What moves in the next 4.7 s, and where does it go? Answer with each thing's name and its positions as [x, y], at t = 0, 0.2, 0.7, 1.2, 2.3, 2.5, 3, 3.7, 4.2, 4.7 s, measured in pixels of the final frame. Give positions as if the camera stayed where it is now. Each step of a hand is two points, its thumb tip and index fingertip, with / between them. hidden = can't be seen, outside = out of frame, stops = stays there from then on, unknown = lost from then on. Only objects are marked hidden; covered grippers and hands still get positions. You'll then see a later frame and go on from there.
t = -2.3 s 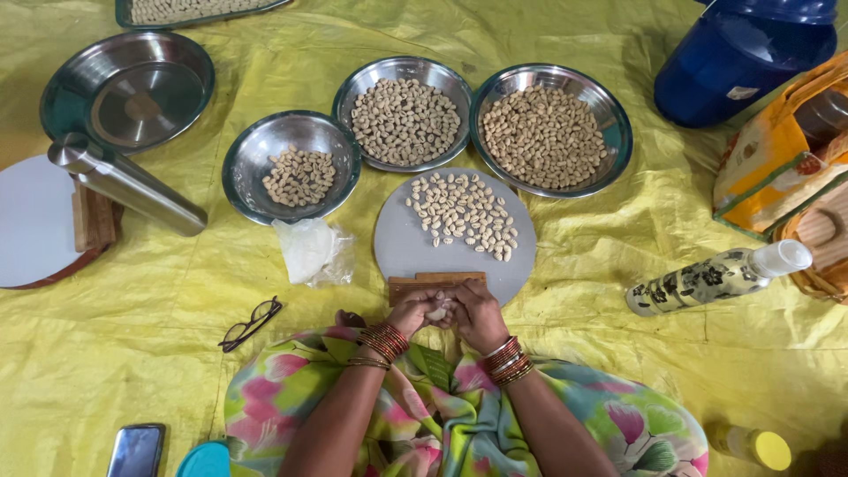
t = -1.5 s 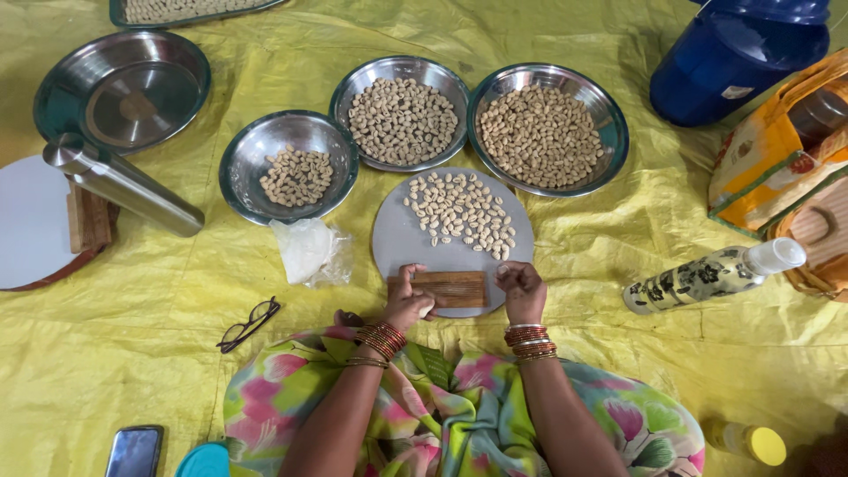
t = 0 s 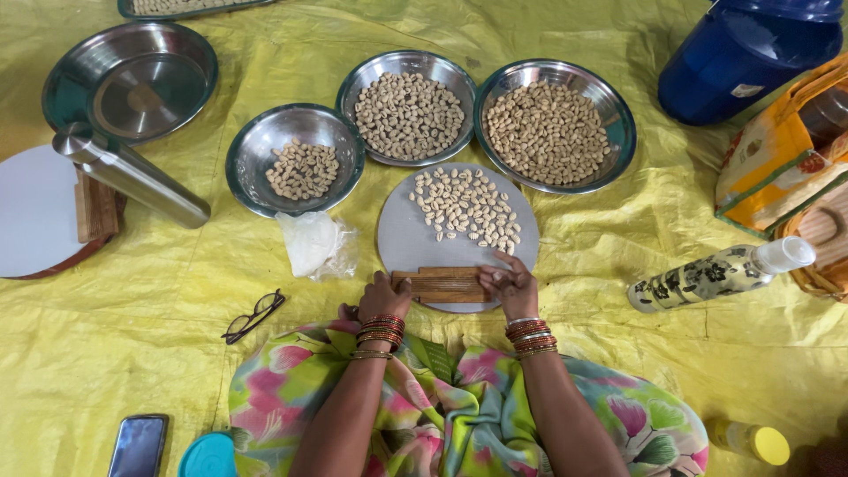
small dough piece: hidden hidden [489, 274] [488, 274] [465, 284] [465, 284] [470, 283] [477, 283] stops
left hand: [408, 281]/[386, 282] [410, 280]/[389, 288] [421, 267]/[403, 294] [426, 269]/[408, 293] [431, 270]/[416, 288] [430, 271]/[414, 290] [428, 271]/[415, 282] [430, 271]/[416, 285] [431, 272]/[414, 287] [422, 262]/[413, 289]
right hand: [500, 279]/[494, 256] [500, 273]/[497, 262] [496, 272]/[489, 269] [491, 271]/[485, 272] [468, 286]/[468, 279] [469, 286]/[470, 279] [476, 286]/[475, 280] [485, 284]/[483, 281] [489, 285]/[491, 284] [500, 283]/[493, 280]

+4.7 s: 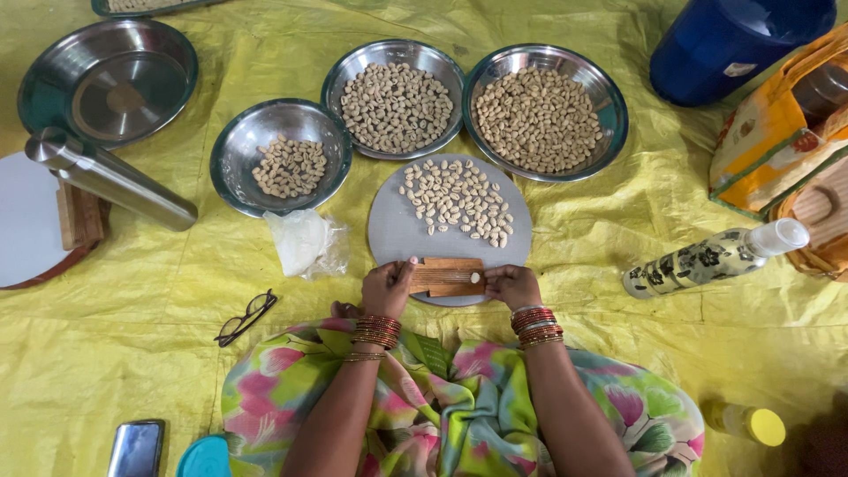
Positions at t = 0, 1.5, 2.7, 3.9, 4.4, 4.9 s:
lump of dough: hidden [416, 282] [438, 297] [429, 302] [409, 297] hidden
small dough piece: [476, 278] [453, 239] stops
left hand: [414, 258]/[406, 286] [424, 286]/[427, 269] [440, 279]/[453, 273] [432, 288]/[438, 269] [411, 282]/[417, 288] [430, 278]/[430, 291]
right hand: [494, 277]/[488, 274] [493, 260]/[487, 239] [451, 290]/[440, 281] [476, 265]/[470, 256] [478, 264]/[479, 249] [476, 260]/[470, 264]

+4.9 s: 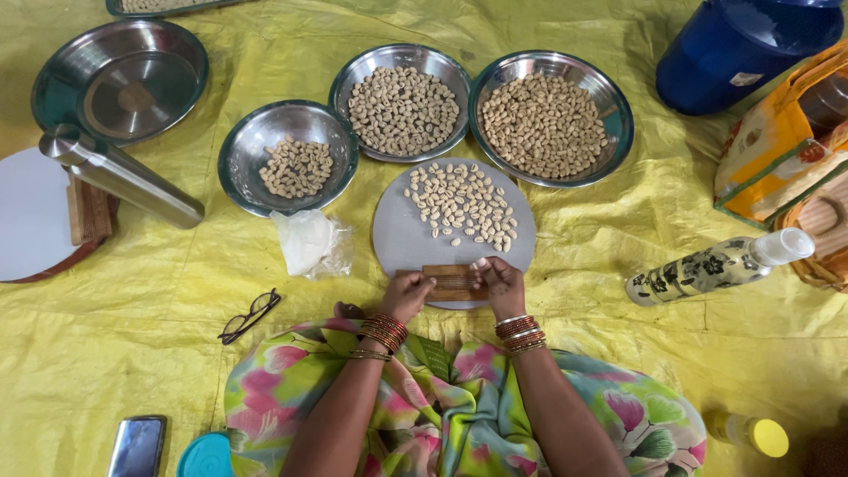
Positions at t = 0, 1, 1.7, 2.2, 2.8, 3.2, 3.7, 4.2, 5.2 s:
small dough piece: [480, 264] [467, 270] [492, 265] [493, 264] [491, 264] [487, 265] [488, 270] [485, 273] [465, 284]
left hand: [434, 280]/[434, 293] [431, 278]/[432, 282] [424, 273]/[426, 272] [421, 266]/[420, 280] [408, 265]/[404, 277] [397, 273]/[386, 267] [412, 281]/[393, 292] [434, 276]/[412, 302] [437, 279]/[411, 300]
right hand: [480, 264]/[474, 268] [474, 274]/[468, 265] [503, 264]/[496, 253] [495, 261]/[491, 259] [491, 262]/[486, 263] [489, 263]/[485, 265] [489, 268]/[486, 264] [485, 271]/[480, 267] [471, 289]/[468, 279]

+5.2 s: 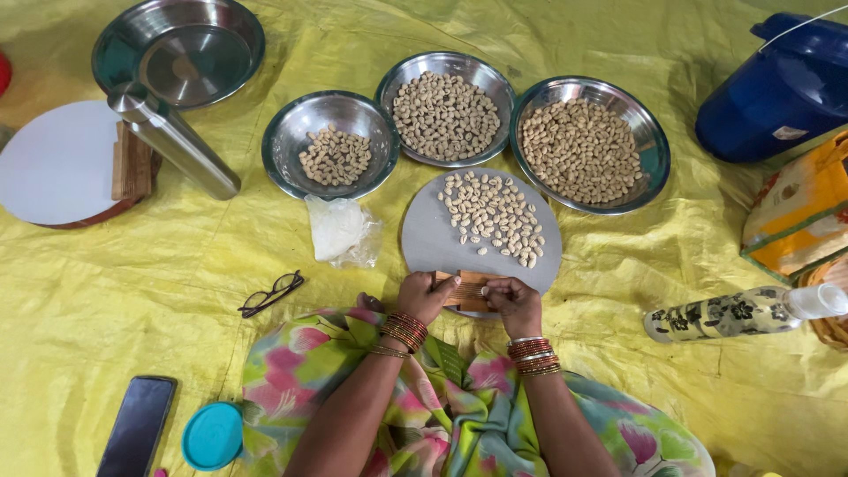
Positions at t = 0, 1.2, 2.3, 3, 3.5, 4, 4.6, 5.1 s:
small dough piece: [485, 290] [491, 292] [495, 290] [502, 282] [506, 276] hidden hidden hidden
left hand: [461, 281]/[431, 298] [456, 282]/[434, 291] [440, 260]/[431, 291] [431, 268]/[419, 285] [436, 280]/[424, 265] [450, 276]/[450, 262] [463, 282]/[474, 282] [461, 286]/[472, 298]
right hand: [491, 296]/[489, 286] [500, 295]/[498, 290] [502, 281]/[500, 285] [506, 287]/[503, 281] [521, 283]/[514, 272] [507, 270]/[498, 258] [470, 297]/[464, 285] [478, 297]/[469, 285]

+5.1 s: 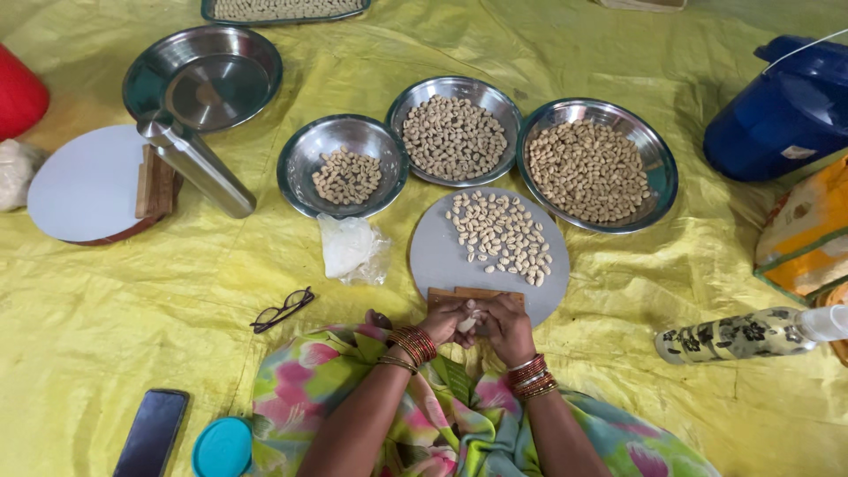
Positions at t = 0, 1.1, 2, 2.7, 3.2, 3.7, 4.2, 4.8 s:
lump of dough: [466, 323] [443, 303] hidden hidden hidden hidden hidden hidden
small dough piece: hidden [519, 300] [524, 293] [498, 299] [508, 296] stops
left hand: [470, 304]/[482, 317] [458, 310]/[457, 291] [433, 277]/[435, 300] [435, 286]/[428, 291] [422, 293]/[432, 277] [429, 286]/[430, 276] [419, 292]/[413, 286] [442, 308]/[419, 301]
right hand: [487, 315]/[478, 304] [522, 299]/[521, 291] [525, 294]/[520, 290] [505, 298]/[501, 297] [519, 296]/[510, 289] stops

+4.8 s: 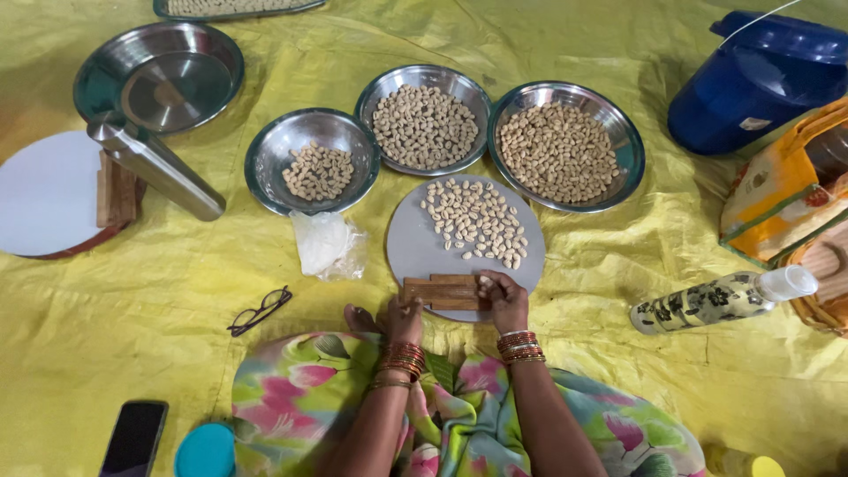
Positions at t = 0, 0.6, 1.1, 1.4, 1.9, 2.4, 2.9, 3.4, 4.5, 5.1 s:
small dough piece: [485, 281] [473, 289] [463, 297] [462, 295] [466, 294] [471, 293] [476, 294] [478, 292] [488, 269] hidden
left hand: [420, 298]/[397, 292] [427, 290]/[423, 307] [424, 289]/[418, 309] [424, 288]/[418, 309] [425, 289]/[423, 305] [424, 288]/[425, 300] [423, 292]/[421, 309] [419, 290]/[421, 302] [414, 300]/[394, 286] [428, 301]/[422, 277]
right hand: [490, 284]/[481, 275] [485, 282]/[482, 278] [465, 296]/[461, 290] [466, 296]/[464, 288] [472, 295]/[470, 287] [476, 295]/[475, 287] [482, 295]/[482, 289] [489, 293]/[485, 290] [501, 271]/[494, 261] [479, 279]/[473, 267]

